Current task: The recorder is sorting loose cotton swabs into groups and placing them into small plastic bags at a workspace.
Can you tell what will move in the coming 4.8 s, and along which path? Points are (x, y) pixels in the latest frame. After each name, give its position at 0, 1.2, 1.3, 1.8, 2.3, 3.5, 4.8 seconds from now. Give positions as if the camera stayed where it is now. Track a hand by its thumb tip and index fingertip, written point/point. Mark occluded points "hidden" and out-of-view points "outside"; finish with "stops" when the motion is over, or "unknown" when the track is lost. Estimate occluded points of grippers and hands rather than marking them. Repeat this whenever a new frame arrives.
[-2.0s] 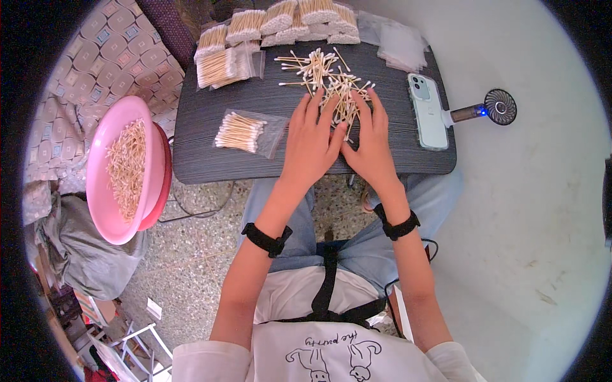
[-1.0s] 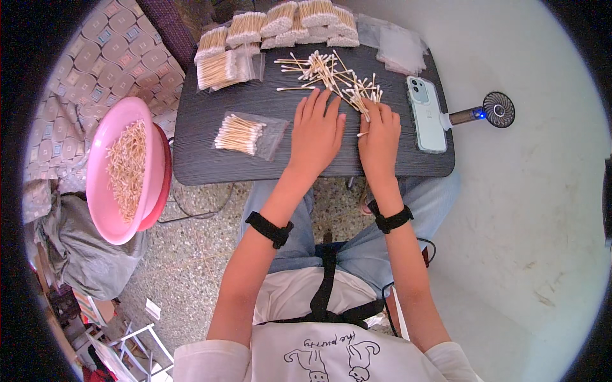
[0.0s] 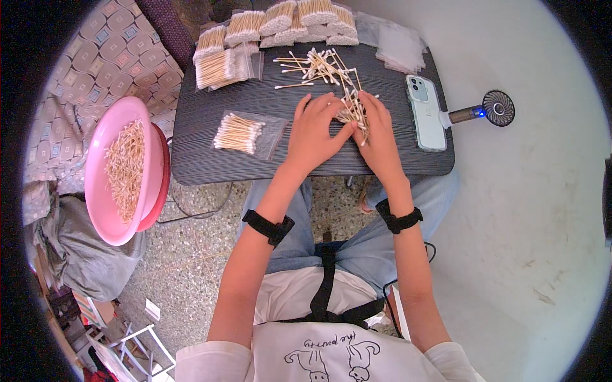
bunch of cotton swabs: (352, 113) (350, 121) (350, 121) (351, 118) (354, 119) (349, 124) (354, 132)
left hand: (354, 124)/(344, 101) (359, 124)/(349, 99) (359, 124)/(349, 99) (359, 123)/(346, 97) (358, 125)/(351, 101) (359, 128)/(347, 99) (368, 153)/(356, 114)
right hand: (352, 127)/(358, 94) (350, 131)/(350, 107) (350, 131)/(351, 107) (353, 131)/(353, 103) (355, 129)/(357, 101) (352, 136)/(349, 107) (344, 135)/(364, 98)

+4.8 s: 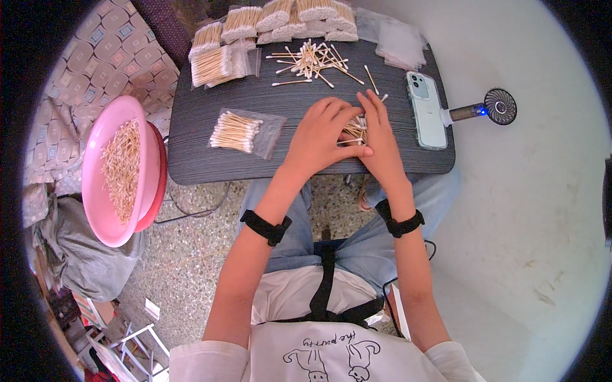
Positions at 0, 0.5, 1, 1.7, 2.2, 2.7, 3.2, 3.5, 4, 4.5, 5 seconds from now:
bunch of cotton swabs: (354, 130) (366, 134) (368, 136) (365, 131) (365, 131) (361, 131) (358, 130) (352, 130) (352, 126) (348, 121) (339, 120)
left hand: (368, 151)/(356, 111) (360, 135)/(356, 117) (356, 133)/(365, 117) (356, 131)/(359, 116) (356, 129)/(359, 114) (351, 127)/(357, 115) (350, 126)/(356, 113) (350, 121)/(352, 103) (356, 152)/(351, 95) (351, 136)/(354, 102) (338, 130)/(336, 99)
right hand: (343, 132)/(363, 95) (356, 145)/(370, 107) (387, 124)/(388, 111) (375, 139)/(387, 112) (383, 141)/(384, 135) (380, 133)/(377, 121) (360, 130)/(368, 104) (349, 132)/(352, 110) (357, 123)/(356, 110) (356, 124)/(355, 108) (348, 132)/(342, 107)

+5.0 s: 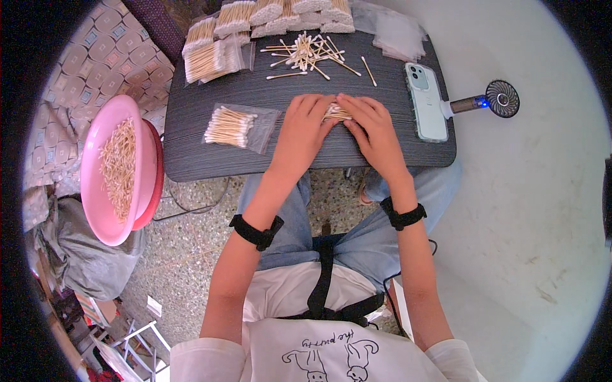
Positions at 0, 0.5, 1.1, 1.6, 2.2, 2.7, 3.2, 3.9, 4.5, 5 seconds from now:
bunch of cotton swabs: (337, 113) (341, 113) (341, 113) (338, 112) (337, 113) (343, 115) (351, 115) (353, 119) (342, 126) (343, 123)
left hand: (336, 122)/(332, 91) (338, 116)/(338, 100) (338, 99)/(333, 88) (331, 106)/(324, 86) (320, 109)/(321, 92) (334, 107)/(336, 91) (341, 111)/(341, 97) (338, 109)/(344, 100) (340, 107)/(340, 97) (336, 102)/(334, 95)
right hand: (346, 125)/(339, 100) (347, 114)/(348, 104) (343, 105)/(343, 96) (347, 103)/(347, 99) (347, 101)/(345, 95) (349, 102)/(346, 84) (361, 115)/(376, 92) (374, 106)/(363, 96) (349, 111)/(348, 103) (346, 105)/(343, 95)

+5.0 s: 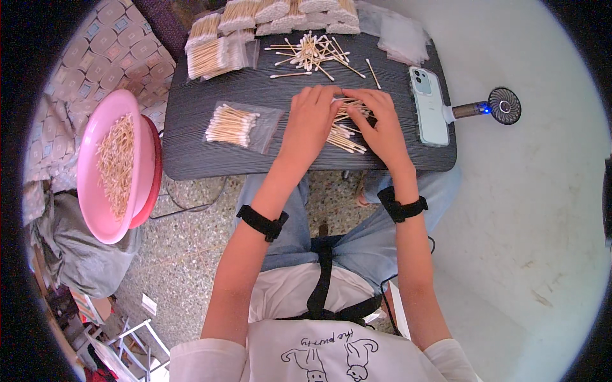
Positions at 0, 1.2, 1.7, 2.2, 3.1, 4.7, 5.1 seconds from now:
bunch of cotton swabs: (345, 125) (335, 133) (329, 127) (327, 126) (333, 124) (354, 132) (353, 135)
left hand: (339, 104)/(337, 96) (316, 133)/(322, 107) (310, 128)/(318, 101) (300, 126)/(314, 102) (313, 108)/(312, 103) (327, 148)/(344, 125) (328, 145)/(348, 119)
right hand: (349, 107)/(347, 97) (330, 131)/(335, 115) (315, 125)/(324, 114) (325, 122)/(326, 114) (336, 126)/(337, 119) (375, 148)/(377, 124) (360, 140)/(358, 122)

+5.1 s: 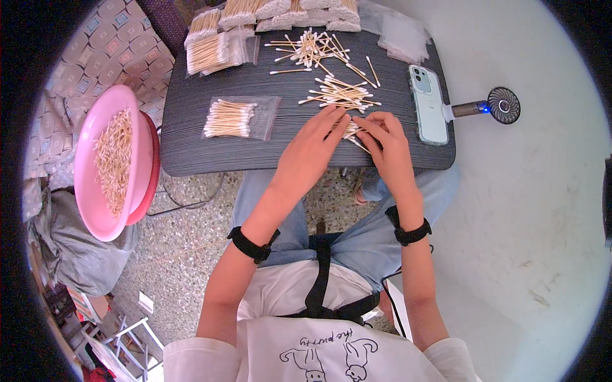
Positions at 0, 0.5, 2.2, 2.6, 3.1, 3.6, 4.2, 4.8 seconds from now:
bunch of cotton swabs: (352, 132) (353, 132) (338, 127) (341, 127) (341, 126) (339, 127) (341, 126) (336, 124)
left hand: (326, 142)/(347, 116) (343, 145)/(347, 118) (334, 135)/(340, 117) (338, 127)/(339, 114) (330, 117)/(333, 106) (335, 141)/(337, 111) (328, 135)/(343, 111) (324, 132)/(331, 112)
right hand: (359, 138)/(357, 119) (377, 157)/(380, 147) (345, 137)/(346, 122) (344, 126)/(348, 118) (351, 118)/(353, 105) (343, 145)/(342, 114) (345, 139)/(345, 114) (344, 135)/(344, 112)

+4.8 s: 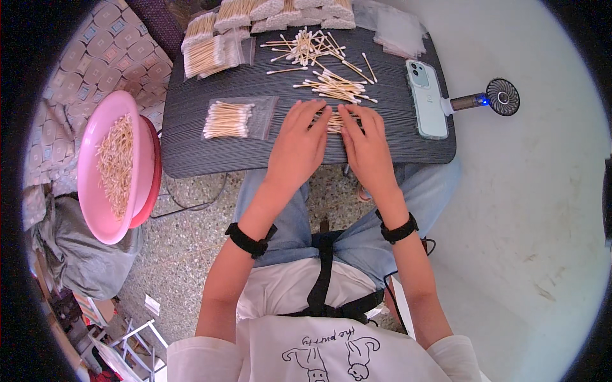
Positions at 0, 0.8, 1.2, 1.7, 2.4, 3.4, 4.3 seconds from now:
left hand: (323, 130)/(329, 110) (326, 135)/(335, 111) (330, 133)/(334, 108) (328, 134)/(334, 109) (332, 135)/(332, 106) (330, 138)/(334, 119) (336, 141)/(342, 115)
right hand: (343, 132)/(342, 109) (349, 132)/(348, 115) (352, 126)/(353, 116) (352, 120)/(349, 105) (353, 119)/(354, 112) (359, 120)/(361, 115) (366, 120)/(369, 117)

